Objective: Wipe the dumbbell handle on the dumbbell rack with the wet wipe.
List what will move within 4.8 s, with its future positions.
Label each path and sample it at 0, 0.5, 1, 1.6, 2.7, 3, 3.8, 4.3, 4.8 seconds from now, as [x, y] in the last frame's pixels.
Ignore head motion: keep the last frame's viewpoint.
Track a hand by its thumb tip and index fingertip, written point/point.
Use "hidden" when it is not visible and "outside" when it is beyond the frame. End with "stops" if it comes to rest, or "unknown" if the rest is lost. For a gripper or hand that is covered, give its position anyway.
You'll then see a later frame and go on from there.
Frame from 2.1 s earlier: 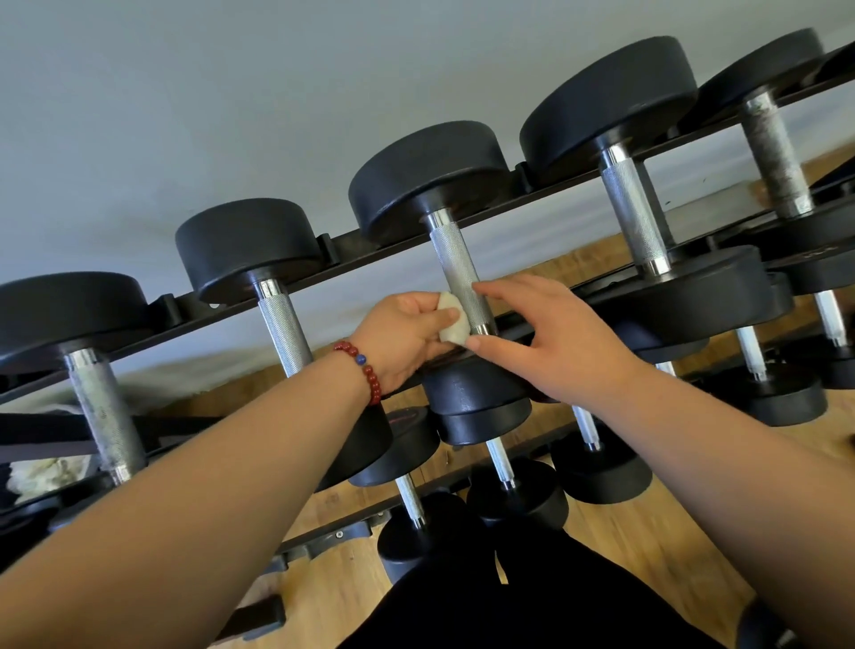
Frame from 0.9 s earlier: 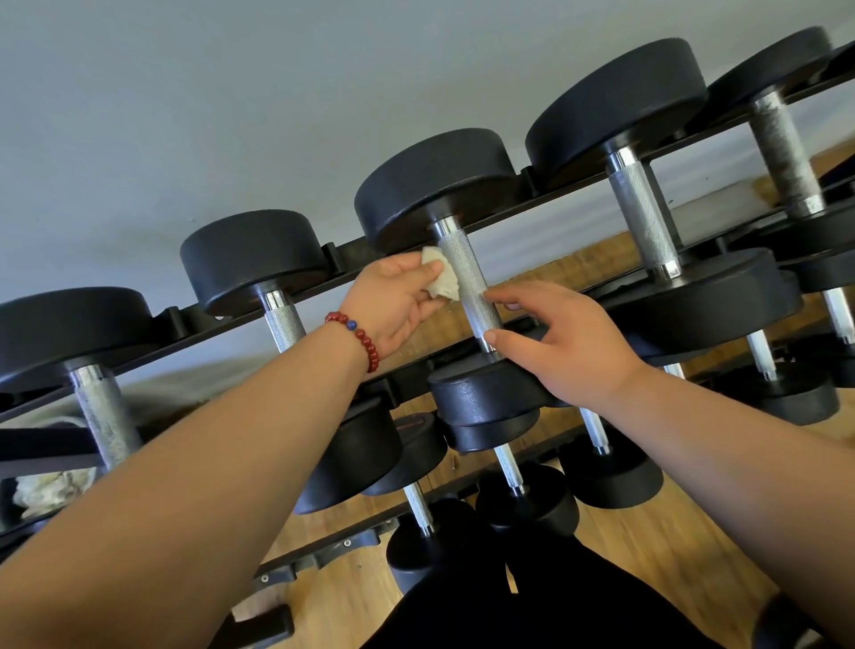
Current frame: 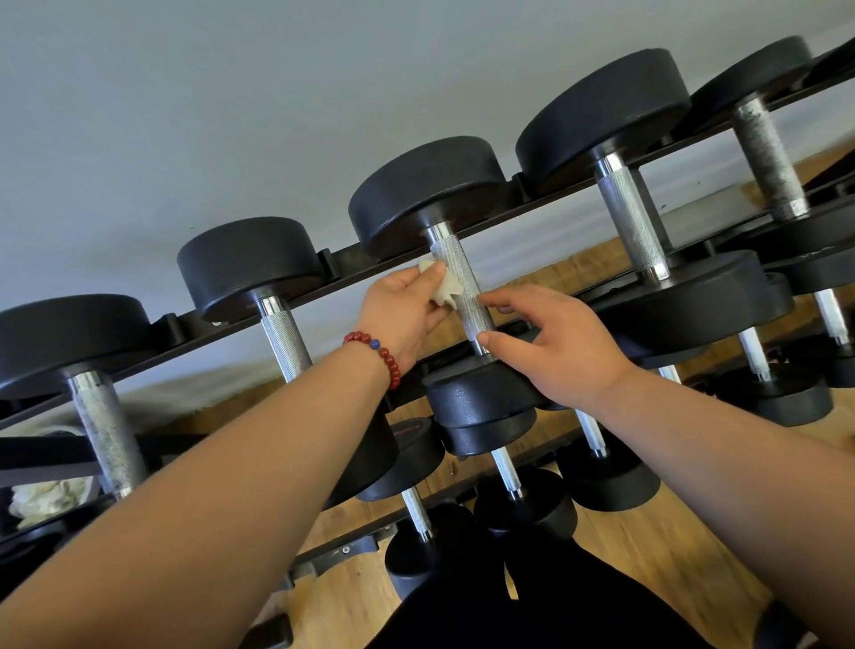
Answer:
white wet wipe: [442, 282] [437, 271] [454, 320] [433, 316] [470, 316] [491, 321] [507, 363] [503, 371] [547, 338]
left hand: [440, 267]/[451, 267] [432, 258]/[447, 257] [451, 300]/[468, 308] [415, 305]/[434, 300] [445, 297]/[461, 288] [421, 322]/[442, 307] [441, 357]/[469, 342] [464, 358]/[481, 335] [470, 366]/[484, 337]
right hand: [477, 330]/[473, 293] [477, 330]/[473, 295] [478, 332]/[473, 297] [477, 329]/[470, 295] [469, 288]/[468, 256] [494, 322]/[501, 315] [525, 385]/[505, 354] [526, 392]/[503, 358] [545, 369]/[557, 310]

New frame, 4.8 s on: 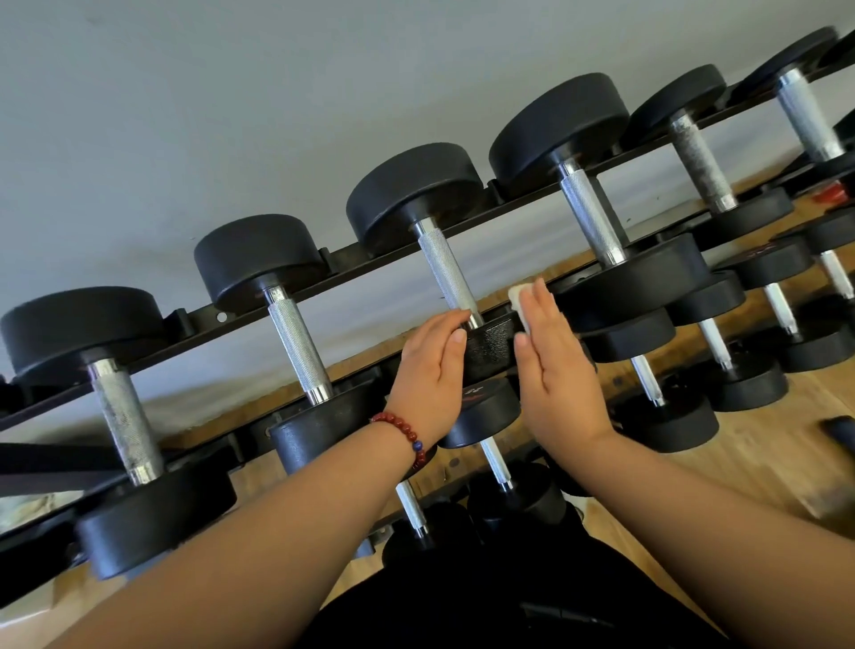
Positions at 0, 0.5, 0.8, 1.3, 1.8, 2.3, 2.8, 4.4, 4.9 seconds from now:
white wet wipe: [520, 302] [533, 301] [475, 334] [444, 360] [448, 270] [386, 168] [393, 171] [376, 188] [405, 182]
left hand: [457, 331]/[468, 312] [456, 331]/[470, 310] [428, 347]/[449, 327] [413, 345]/[442, 338] [396, 300]/[404, 280] [385, 182]/[371, 159] [369, 186]/[357, 161] [341, 178]/[353, 163] [371, 211]/[398, 204]
right hand: [519, 328]/[527, 279] [540, 332]/[535, 299] [492, 366]/[464, 341] [478, 377]/[438, 360] [489, 277]/[460, 255] [436, 204]/[399, 167] [422, 195]/[391, 162] [402, 212]/[369, 182] [429, 197]/[397, 166]

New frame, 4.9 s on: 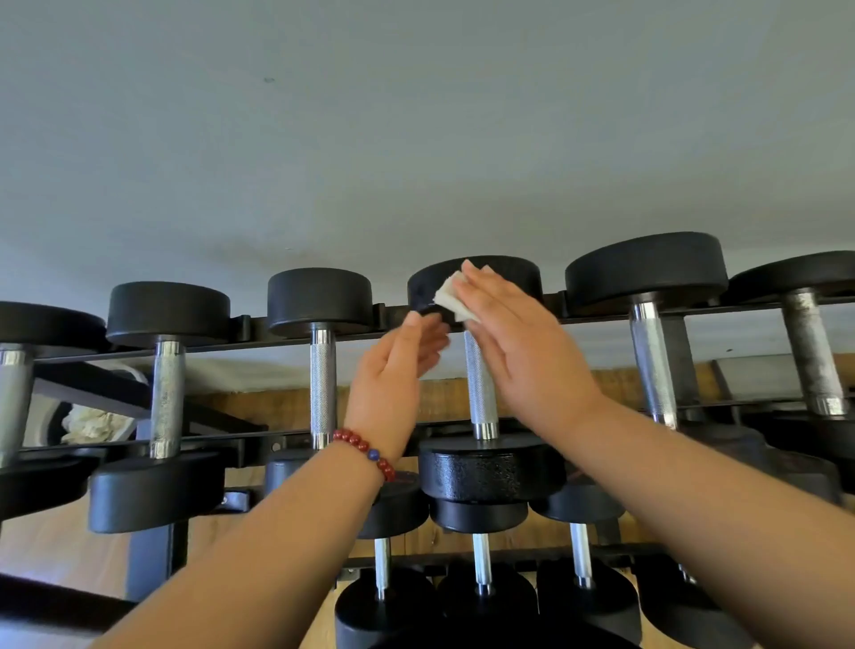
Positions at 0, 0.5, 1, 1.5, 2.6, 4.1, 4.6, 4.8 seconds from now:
white wet wipe: [454, 297] [501, 368] [528, 397] [581, 414] [727, 407] [663, 348] [670, 368] [665, 366]
left hand: [413, 314]/[444, 311] [484, 340]/[486, 329] [505, 367]/[519, 358] [550, 427]/[536, 387] [676, 430]/[648, 394] [676, 395]/[650, 374] [679, 403]/[654, 374] [657, 406]/[637, 380]
right hand: [470, 320]/[454, 278] [510, 343]/[525, 282] [515, 387]/[519, 367] [592, 443]/[575, 384] [751, 427]/[722, 379] [695, 339]/[649, 329] [692, 349]/[649, 346] [691, 357]/[644, 352]

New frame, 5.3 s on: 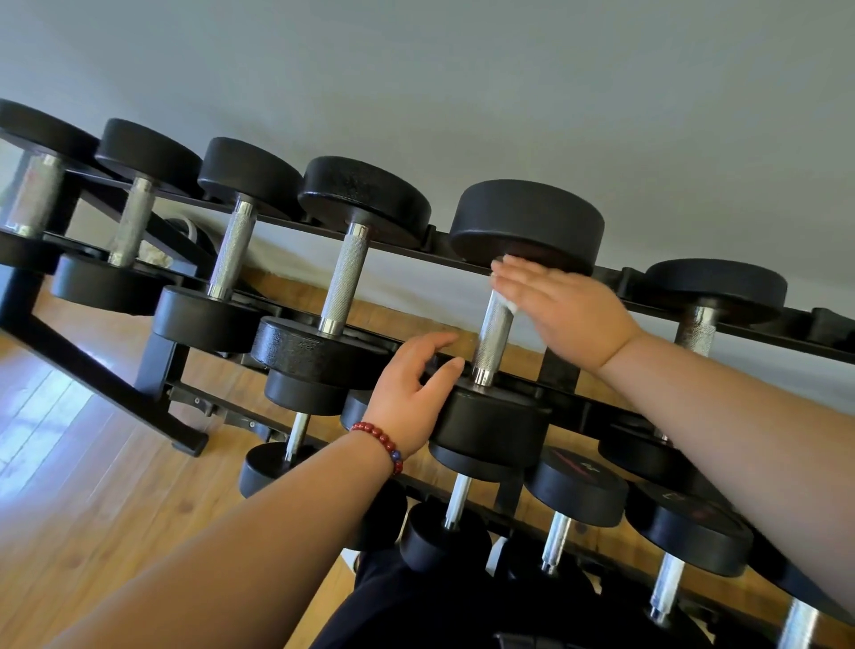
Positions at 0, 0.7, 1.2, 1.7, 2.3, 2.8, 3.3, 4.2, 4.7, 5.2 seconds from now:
white wet wipe: [505, 297] [498, 319] [507, 300] [498, 339] [490, 371] [503, 345] [494, 385] [500, 311] [529, 303] [525, 331]
left hand: [457, 359]/[458, 332] [457, 363]/[457, 341] [453, 361]/[454, 341] [453, 361]/[454, 339] [451, 381]/[446, 341] [450, 381]/[446, 341] [452, 381]/[447, 343] [456, 351]/[460, 330] stops
right hand: [539, 303]/[497, 277] [518, 321]/[482, 297] [533, 304]/[493, 282] [525, 327]/[481, 315] [509, 362]/[467, 351] [522, 332]/[477, 328] [507, 381]/[468, 376] [526, 316]/[484, 288] [534, 293]/[537, 267] [515, 298]/[517, 297]

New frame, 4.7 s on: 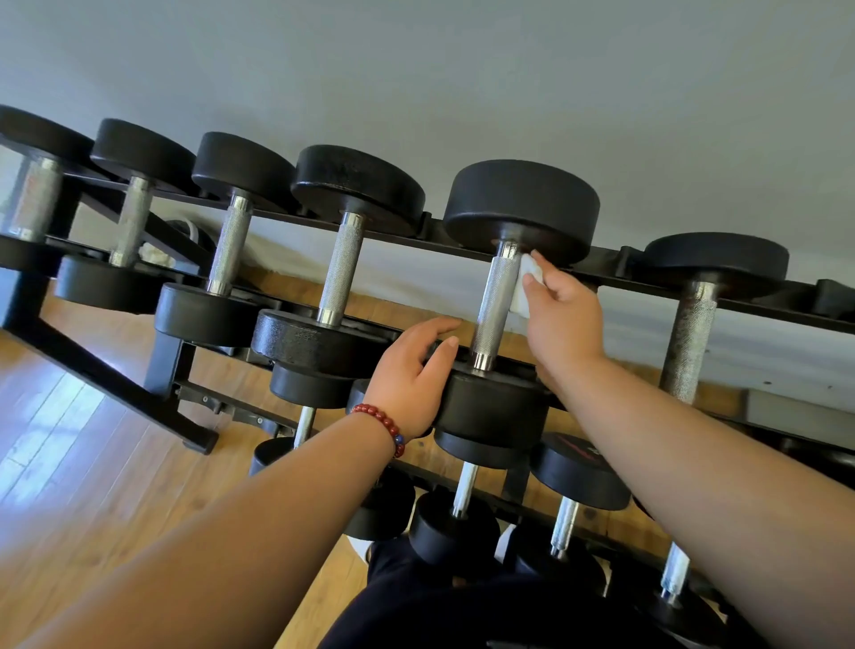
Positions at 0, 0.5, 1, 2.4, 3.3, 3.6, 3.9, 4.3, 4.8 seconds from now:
white wet wipe: [526, 285] [523, 313] [521, 295] [516, 337] [518, 351] [518, 351] [471, 320] [445, 312] [463, 326]
left hand: [449, 336]/[459, 318] [448, 338]/[460, 320] [446, 339]/[460, 319] [446, 339]/[463, 324] [443, 341]/[460, 325] [450, 339]/[462, 315] [451, 299]/[462, 289] [448, 297]/[448, 279] [468, 321]/[470, 324]
right hand: [531, 275]/[533, 248] [511, 281]/[513, 279] [516, 268]/[527, 263] [503, 311]/[513, 304] [509, 331]/[512, 321] [515, 333]/[516, 320] [481, 299]/[478, 288] [498, 334]/[505, 315] [495, 345]/[488, 337]

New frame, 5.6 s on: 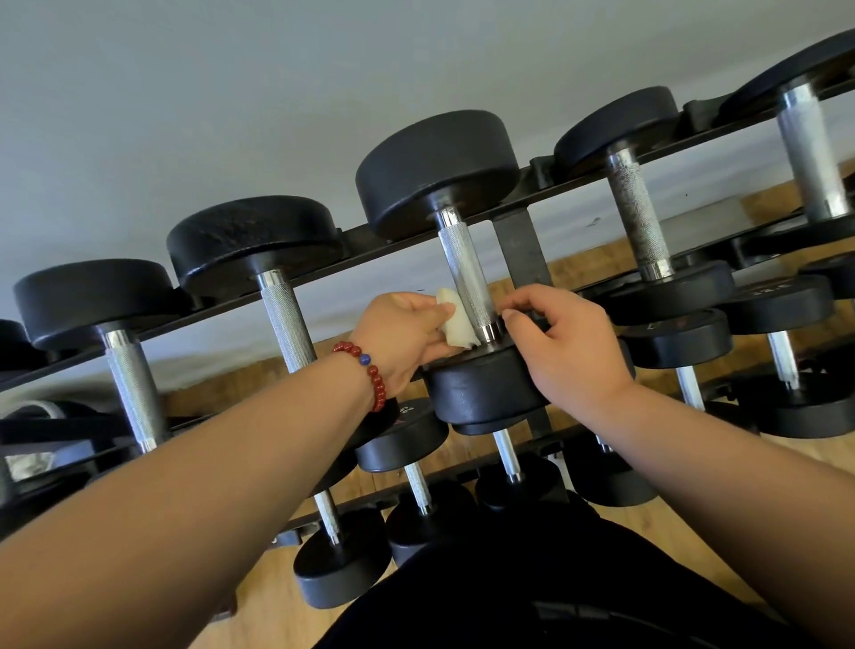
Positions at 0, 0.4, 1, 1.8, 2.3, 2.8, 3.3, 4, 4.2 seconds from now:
white wet wipe: [457, 318] [451, 305] [448, 298] [429, 253] [438, 267] [437, 257] [475, 254] [445, 265] [443, 258]
left hand: [449, 307]/[452, 310] [444, 291]/[445, 293] [438, 285]/[444, 284] [422, 250]/[431, 244] [434, 252]/[447, 250] [450, 229]/[460, 230] [471, 237]/[473, 244] [433, 244]/[453, 244] [433, 242]/[453, 241]
right hand: [510, 307]/[494, 312] [512, 307]/[495, 313] [485, 319]/[486, 296] [482, 309]/[481, 281] [485, 309]/[482, 281] stops

